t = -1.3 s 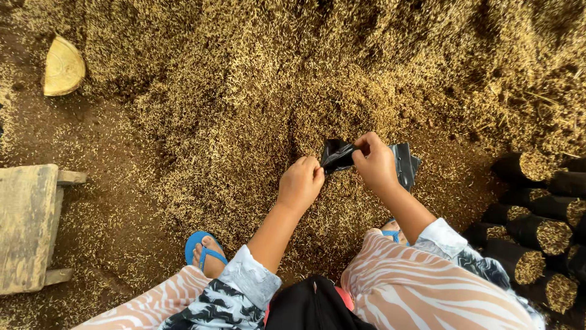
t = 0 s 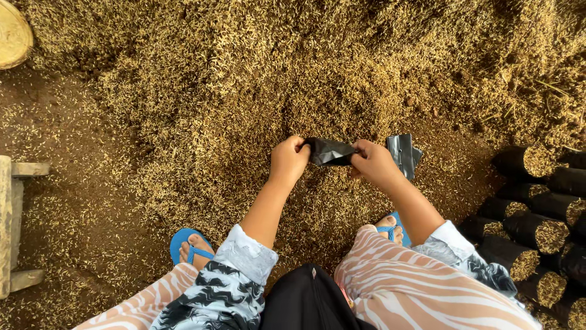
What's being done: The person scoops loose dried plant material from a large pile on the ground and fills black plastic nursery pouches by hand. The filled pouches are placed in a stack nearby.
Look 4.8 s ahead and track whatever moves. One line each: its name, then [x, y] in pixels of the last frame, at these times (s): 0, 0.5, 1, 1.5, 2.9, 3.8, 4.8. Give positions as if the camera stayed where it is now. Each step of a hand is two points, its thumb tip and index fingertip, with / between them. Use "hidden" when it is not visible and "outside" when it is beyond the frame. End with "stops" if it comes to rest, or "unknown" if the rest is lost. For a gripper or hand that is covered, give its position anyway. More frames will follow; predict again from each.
black plastic nursery pouch: [331, 152] [321, 157] [328, 150] [337, 155] [331, 163] [335, 160] [306, 166]
left hand: [307, 147]/[307, 150] [301, 149]/[302, 155] [307, 153]/[310, 156] [323, 156]/[320, 153] [320, 141]/[309, 149] [320, 146]/[315, 147] [298, 164]/[295, 164]
right hand: [353, 158]/[349, 154] [360, 143]/[365, 146] [354, 141]/[359, 138] [339, 147]/[343, 165] [327, 185]/[315, 172] [364, 139]/[330, 144] [319, 183]/[315, 170]

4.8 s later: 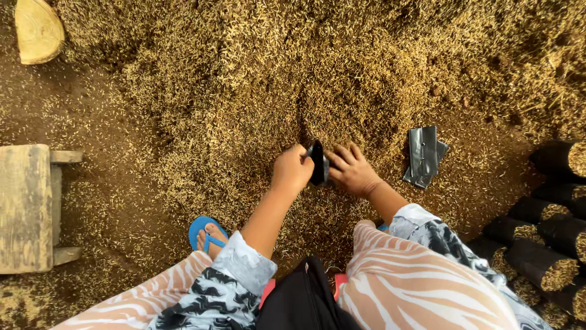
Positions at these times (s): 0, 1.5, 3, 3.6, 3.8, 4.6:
black plastic nursery pouch: [317, 163] [333, 162] [337, 164] [337, 165] [335, 165] [330, 166]
left hand: [309, 161]/[305, 161] [322, 167]/[316, 167] [324, 168]/[319, 167] stops
right hand: [331, 180]/[327, 167] [344, 152]/[352, 146] [364, 142]/[371, 127] [365, 148]/[368, 138] [368, 148]/[369, 141] [331, 161]/[337, 152]

